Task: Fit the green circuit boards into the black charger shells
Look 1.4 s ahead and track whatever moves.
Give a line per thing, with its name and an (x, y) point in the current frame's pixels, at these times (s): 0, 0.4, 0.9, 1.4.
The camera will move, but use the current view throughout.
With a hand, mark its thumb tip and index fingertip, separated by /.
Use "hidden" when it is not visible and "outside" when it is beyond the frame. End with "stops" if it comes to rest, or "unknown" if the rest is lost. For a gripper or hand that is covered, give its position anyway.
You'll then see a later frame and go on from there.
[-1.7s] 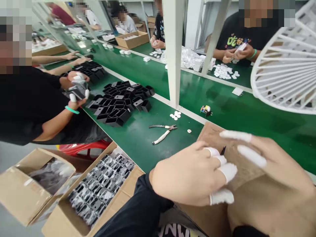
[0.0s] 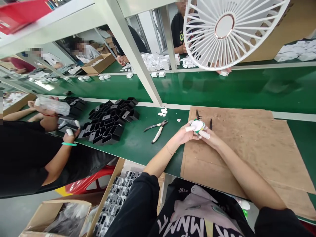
green circuit board with black plug cap: (197, 126) (200, 127) (209, 122) (213, 141)
black charger shell: (134, 115) (134, 115) (132, 116) (188, 144)
left hand: (196, 128)/(199, 124) (197, 129)/(200, 125) (133, 122)/(132, 117) (190, 156)/(190, 152)
right hand: (198, 131)/(193, 128) (201, 128)/(199, 121) (222, 115)/(207, 117) (229, 135)/(208, 129)

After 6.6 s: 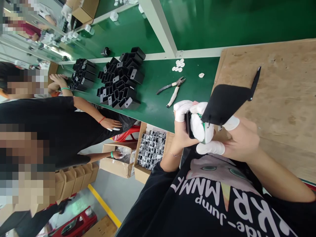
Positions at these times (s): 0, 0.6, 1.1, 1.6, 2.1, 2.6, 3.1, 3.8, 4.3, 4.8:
green circuit board with black plug cap: (199, 128) (198, 128) (193, 126) (190, 122) (200, 121) (196, 122) (198, 123) (198, 123) (204, 121) (206, 124)
black charger shell: hidden hidden (187, 124) (187, 123) (197, 123) (191, 123) (193, 124) (194, 124) (201, 122) (203, 125)
right hand: (196, 139)/(203, 133) (194, 147)/(193, 114) (189, 137)/(187, 111) (189, 128)/(185, 108) (208, 127)/(206, 118) (203, 125)/(200, 122) (205, 125)/(202, 124) (204, 125)/(203, 126) unknown

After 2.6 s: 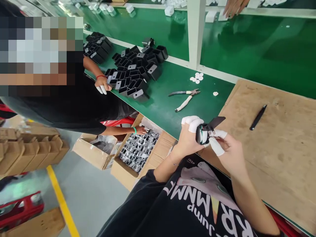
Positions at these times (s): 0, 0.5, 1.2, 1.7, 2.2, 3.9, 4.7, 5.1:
left hand: (213, 139)/(204, 123) (208, 136)/(205, 125) (214, 142)/(205, 124) (215, 143)/(207, 126) (218, 148)/(209, 128) (217, 150)/(210, 122) (214, 142)/(208, 129) (214, 143)/(209, 126)

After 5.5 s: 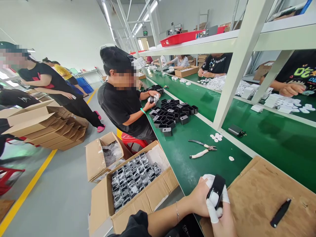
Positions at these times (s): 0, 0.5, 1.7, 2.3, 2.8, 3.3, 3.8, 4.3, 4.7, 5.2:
green circuit board with black plug cap: (214, 196) (215, 197) (216, 195) (217, 201) (219, 204) (216, 199) (220, 202) (216, 199) (212, 195) (212, 193)
black charger shell: (214, 195) (215, 196) (215, 195) (216, 200) (217, 203) (215, 200) (218, 201) (214, 199) (212, 195) (211, 194)
left hand: (226, 218)/(221, 190) (228, 222)/(222, 190) (220, 217)/(225, 189) (224, 217)/(226, 192) (228, 219)/(224, 192) (221, 208)/(218, 184) (222, 209)/(223, 188) (221, 210)/(219, 185) (217, 211)/(221, 188) (212, 200)/(215, 186)
right hand: (211, 198)/(224, 186) (212, 199)/(221, 188) (209, 199)/(221, 184) (219, 199)/(220, 184) (221, 201)/(218, 186) (233, 205)/(217, 184) (224, 199)/(220, 182) (238, 207)/(231, 187) (230, 201)/(218, 184) (224, 190)/(225, 188)

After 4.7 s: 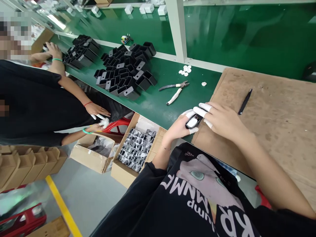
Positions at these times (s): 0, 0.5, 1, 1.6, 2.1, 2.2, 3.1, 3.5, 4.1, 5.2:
green circuit board with black plug cap: (193, 122) (192, 121) (192, 119) (191, 120) (192, 121) (191, 121) (155, 110) (171, 119) (175, 118) (187, 115)
black charger shell: (193, 122) (192, 122) (192, 121) (191, 122) (191, 122) (191, 122) (166, 107) (177, 117) (179, 115) (186, 117)
left hand: (200, 130)/(199, 113) (195, 126)/(194, 115) (192, 125)/(192, 115) (195, 128)/(194, 120) (197, 127)/(195, 118) (196, 126)/(195, 118) (172, 116)/(159, 113) (177, 122)/(171, 118) (184, 122)/(179, 116) (179, 113)/(186, 110)
right hand: (207, 118)/(195, 111) (200, 112)/(201, 111) (189, 126)/(188, 122) (192, 128)/(193, 127) (198, 120)/(193, 112) (197, 120)/(192, 113) (239, 98)/(214, 105) (239, 97)/(218, 105) (234, 97)/(220, 106) (212, 109)/(201, 112)

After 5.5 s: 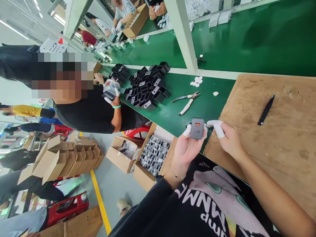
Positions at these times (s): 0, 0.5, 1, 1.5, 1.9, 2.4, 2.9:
green circuit board with black plug cap: (197, 126) (192, 125) (188, 129) (191, 131) (190, 132) (190, 129) (192, 128)
black charger shell: (197, 128) (197, 127) (189, 129) (192, 131) (191, 131) (190, 129) (192, 128)
green circuit board with black plug cap: (202, 52) (202, 52) (202, 52) (202, 52) (202, 52) (202, 52) (227, 69)
left hand: (189, 127)/(197, 120) (192, 125)/(188, 121) (194, 134)/(189, 129) (194, 136)/(191, 133) (193, 135)/(192, 130) (194, 133)/(189, 127) (193, 131)/(187, 123)
right hand: (214, 125)/(206, 126) (211, 128)/(209, 134) (211, 129)/(205, 130) (222, 128)/(218, 130) unknown

